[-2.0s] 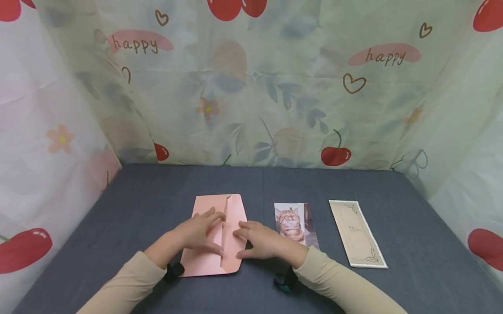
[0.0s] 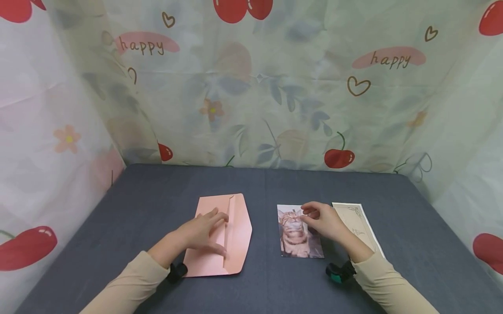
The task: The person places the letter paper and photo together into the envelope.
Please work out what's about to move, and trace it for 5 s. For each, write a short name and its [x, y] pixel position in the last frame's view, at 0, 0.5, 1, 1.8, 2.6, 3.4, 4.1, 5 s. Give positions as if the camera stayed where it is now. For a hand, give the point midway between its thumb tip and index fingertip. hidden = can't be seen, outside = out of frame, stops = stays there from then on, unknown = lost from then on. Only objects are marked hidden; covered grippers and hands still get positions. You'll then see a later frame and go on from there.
cat photo: [299, 230] [299, 230] [299, 230] [299, 230] [297, 225] [293, 220] [288, 219] [278, 220]
right hand: [300, 211] [310, 214] [312, 220] [311, 221] [310, 213] [306, 207] [301, 205] [292, 206]

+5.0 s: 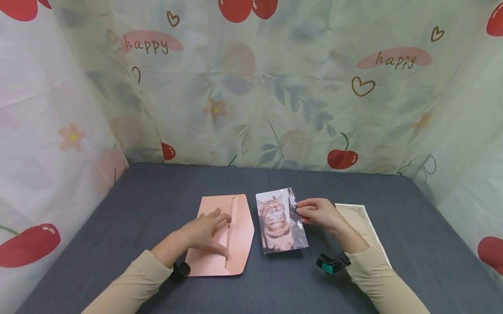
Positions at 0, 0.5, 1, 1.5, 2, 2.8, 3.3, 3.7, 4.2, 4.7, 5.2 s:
cat photo: [281, 221] [276, 221] [272, 223] [267, 224] [262, 226] [256, 227] [254, 229] [252, 229] [249, 229] [244, 230] [240, 232]
right hand: [295, 206] [291, 208] [287, 208] [282, 209] [278, 211] [271, 213] [270, 214] [268, 214] [264, 214] [260, 217] [256, 217]

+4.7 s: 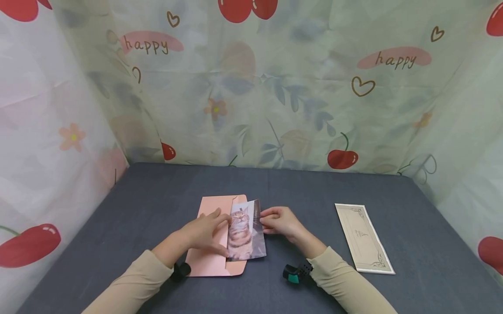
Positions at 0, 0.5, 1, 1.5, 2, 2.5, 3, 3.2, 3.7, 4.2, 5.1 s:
cat photo: [244, 230] [240, 232] [238, 233] [238, 233] [237, 233] [236, 233] [236, 234] [235, 234] stops
right hand: [260, 217] [257, 217] [254, 217] [252, 218] [250, 218] [247, 220] [244, 221] [243, 222] [242, 220] [239, 219] [234, 222]

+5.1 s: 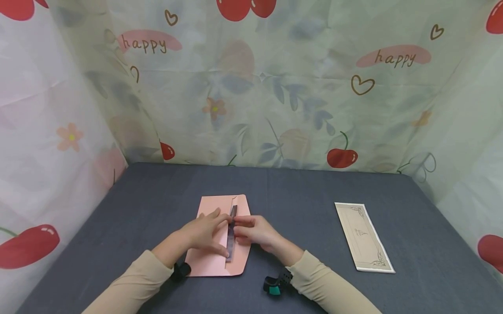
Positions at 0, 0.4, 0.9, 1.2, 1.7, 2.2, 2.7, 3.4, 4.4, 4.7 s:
right hand: [234, 222] [232, 222] [232, 221] [232, 221] [232, 220] [237, 218] [248, 218] [283, 209] [331, 198] [346, 200]

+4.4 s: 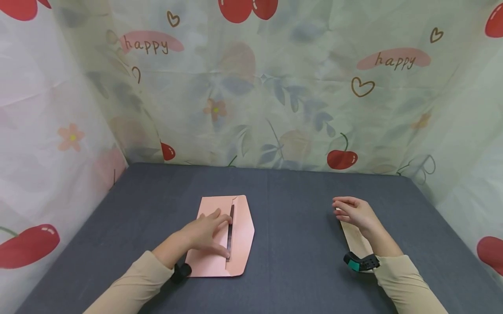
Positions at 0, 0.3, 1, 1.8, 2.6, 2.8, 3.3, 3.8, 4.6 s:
folded cream letter paper: [361, 236] [361, 236] [361, 236] [361, 236] [361, 234] [360, 233] [356, 229] [350, 225] [341, 221]
right hand: [331, 199] [346, 201] [365, 216] [364, 224] [368, 221] [367, 218] [362, 213] [356, 210] [348, 204]

